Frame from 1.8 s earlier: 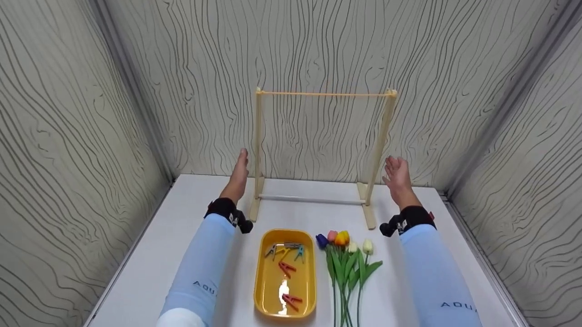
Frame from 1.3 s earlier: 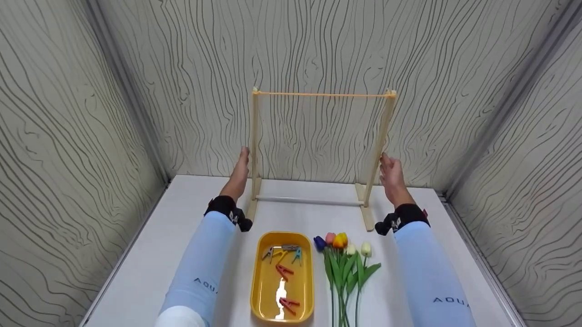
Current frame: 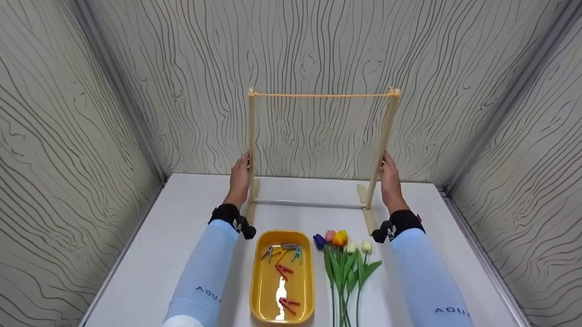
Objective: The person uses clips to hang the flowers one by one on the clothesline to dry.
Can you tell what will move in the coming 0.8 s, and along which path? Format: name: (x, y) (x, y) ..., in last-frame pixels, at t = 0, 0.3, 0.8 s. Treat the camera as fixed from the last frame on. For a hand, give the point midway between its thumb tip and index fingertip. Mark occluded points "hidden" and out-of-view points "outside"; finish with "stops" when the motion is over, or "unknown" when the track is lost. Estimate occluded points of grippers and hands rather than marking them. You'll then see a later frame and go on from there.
left hand: (254, 162) (253, 166) (253, 173)
right hand: (390, 164) (391, 169) (394, 177)

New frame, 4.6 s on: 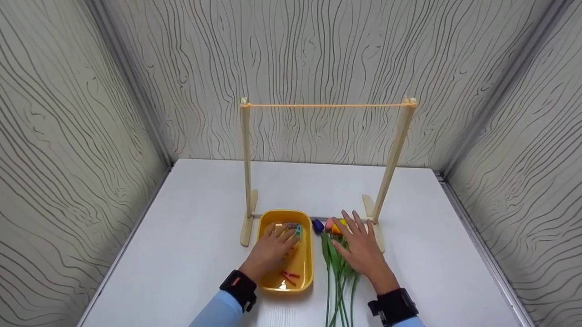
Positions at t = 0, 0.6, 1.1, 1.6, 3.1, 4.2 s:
red clothespin: hidden hidden hidden (293, 238) (311, 216) (308, 216)
left hand: (302, 252) (299, 262) (297, 262) (310, 251) (321, 219) (317, 214)
right hand: (340, 238) (339, 241) (339, 244) (339, 245) (317, 232) (332, 224)

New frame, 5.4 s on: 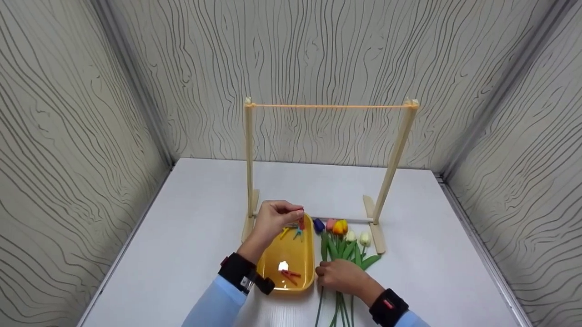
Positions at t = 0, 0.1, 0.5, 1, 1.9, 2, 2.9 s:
red clothespin: (301, 220) (300, 220) (299, 217) (300, 216) (284, 146) (279, 127) (253, 96)
blue tulip: (324, 260) (323, 259) (328, 243) (337, 219) (312, 180) (308, 174) (274, 144)
left hand: (310, 218) (308, 217) (308, 215) (308, 212) (291, 143) (284, 124) (255, 93)
right hand: (328, 288) (328, 286) (335, 255) (345, 218) (319, 180) (314, 174) (283, 140)

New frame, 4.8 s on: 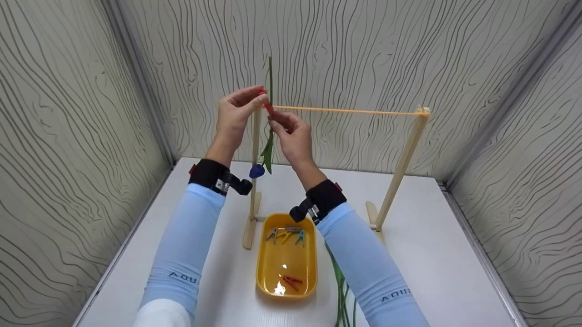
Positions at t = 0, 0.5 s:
right hand: (278, 126) (294, 131)

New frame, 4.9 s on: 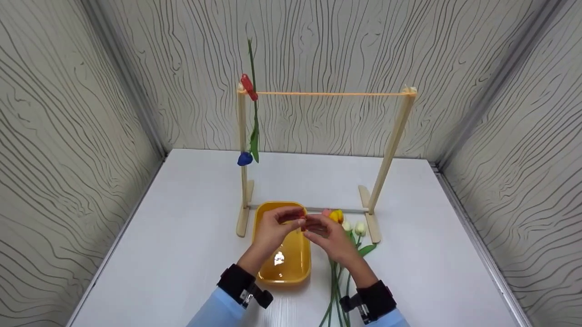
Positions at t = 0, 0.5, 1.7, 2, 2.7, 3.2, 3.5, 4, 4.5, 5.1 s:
red clothespin: (303, 221) (307, 213) (309, 210) (311, 211) (311, 209) (310, 206) (312, 208) (316, 209) stops
left hand: (310, 222) (317, 216) (318, 213) (319, 216) (318, 223) (317, 225) (319, 223) (326, 237) (342, 288) (341, 297)
right hand: (312, 232) (314, 228) (313, 223) (314, 222) (316, 218) (315, 213) (316, 214) (322, 210) (324, 212) (324, 214)

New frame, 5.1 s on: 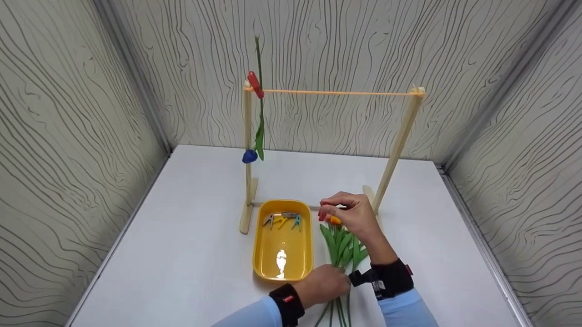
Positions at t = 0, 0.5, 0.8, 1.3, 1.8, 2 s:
red clothespin: (323, 212) (330, 208) (342, 199) (354, 186) (344, 173) (339, 159)
white tulip: (345, 255) (344, 253) (340, 244) (316, 189) (289, 153) (288, 146)
left hand: (342, 296) (356, 283) (356, 253) (322, 190) (298, 145) (298, 138)
right hand: (328, 213) (337, 209) (349, 203) (363, 189) (354, 176) (349, 161)

